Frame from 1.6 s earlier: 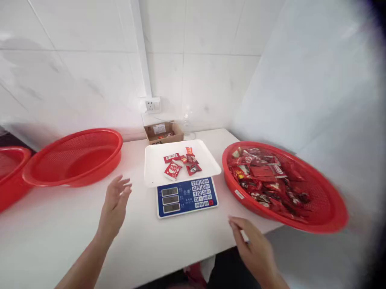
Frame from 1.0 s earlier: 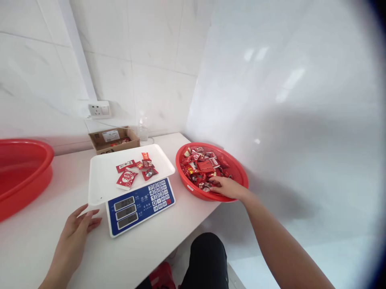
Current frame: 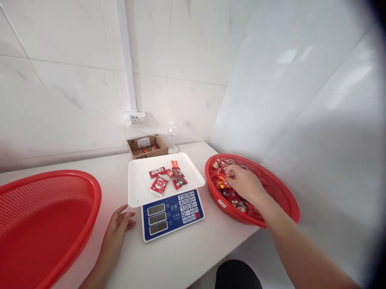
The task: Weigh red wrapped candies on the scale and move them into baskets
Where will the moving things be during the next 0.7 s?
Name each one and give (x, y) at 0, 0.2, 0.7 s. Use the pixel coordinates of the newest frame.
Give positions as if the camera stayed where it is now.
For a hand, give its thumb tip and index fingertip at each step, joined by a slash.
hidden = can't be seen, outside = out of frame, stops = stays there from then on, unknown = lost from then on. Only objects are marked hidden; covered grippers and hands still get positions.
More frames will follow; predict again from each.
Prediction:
small orange-red candy: (224, 172) (180, 174) (180, 174)
right hand: (229, 178)/(226, 176) (193, 171)/(191, 166) (198, 238)/(195, 239)

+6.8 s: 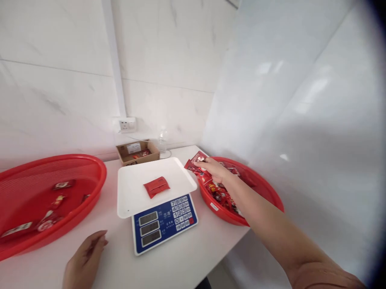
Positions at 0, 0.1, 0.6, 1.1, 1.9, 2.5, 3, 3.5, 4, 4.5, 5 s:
dark red candy packet: (192, 166) (175, 170) (147, 178) stops
dark red candy packet: (200, 158) (182, 160) (159, 165) (169, 165) (161, 172) stops
bright red square packet: (204, 177) (189, 179) (171, 177) (180, 173) (181, 174) (180, 178) (180, 183) stops
red and gold candy packet: hidden hidden hidden hidden hidden hidden hidden hidden (216, 174) (176, 169) (184, 168)
left hand: (102, 240)/(101, 234) (102, 240)/(102, 235) (103, 239)/(104, 236) (103, 240)/(104, 237) (104, 239)/(106, 238) (104, 240)/(107, 238) stops
right hand: (192, 164)/(193, 163) (174, 167)/(175, 166) (151, 173)/(153, 165) (166, 161)/(164, 161) (164, 163)/(162, 157) (157, 183)/(154, 178) (212, 176)/(207, 174) (227, 197)/(228, 194) (218, 178)/(217, 174) (177, 174)/(174, 170) (185, 173)/(182, 166)

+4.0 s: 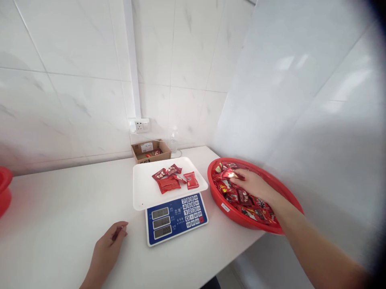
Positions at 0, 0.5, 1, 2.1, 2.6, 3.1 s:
red and gold candy packet: (229, 174) (188, 167) (196, 166) hidden hidden hidden
right hand: (231, 178)/(230, 174) (189, 172)/(187, 168) (198, 171)/(194, 164) (228, 171)/(225, 173) (203, 182)/(200, 175) (182, 177)/(180, 171)

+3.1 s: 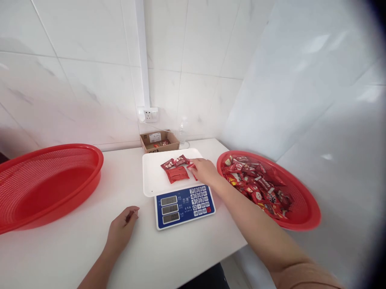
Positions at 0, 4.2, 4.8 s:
small orange-red candy: hidden (237, 167) (182, 161)
right hand: (190, 167)/(188, 162) (242, 168)/(237, 167) (190, 172)/(184, 165)

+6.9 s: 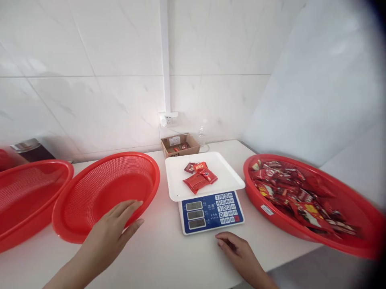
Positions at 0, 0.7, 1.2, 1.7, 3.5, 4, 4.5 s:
small orange-red candy: (200, 167) (200, 162) (201, 158) hidden hidden hidden hidden
left hand: (140, 221)/(142, 205) (222, 180)/(213, 169) (205, 162)/(204, 160) (174, 178)/(166, 162) unknown
right hand: (220, 242)/(216, 243) (225, 254)/(218, 253) (225, 255)/(218, 255) (226, 259)/(218, 258) (276, 206)/(272, 201) (276, 206)/(269, 200) (238, 168)/(238, 166)

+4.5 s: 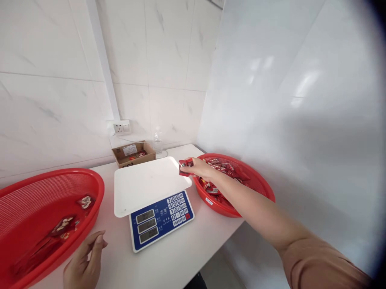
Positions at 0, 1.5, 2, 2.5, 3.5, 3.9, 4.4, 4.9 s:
small red and black candy: (186, 166) (140, 188) stops
handful of red candy packets: hidden hidden (232, 176) (211, 161) (158, 169) (161, 172) (157, 182) (157, 182)
right hand: (180, 169)/(182, 166) (229, 185)/(229, 179) (230, 182)/(228, 176) (209, 155)/(211, 148) (156, 163)/(157, 157) (159, 161)/(161, 156) (175, 169)/(174, 164) (210, 173)/(209, 169)

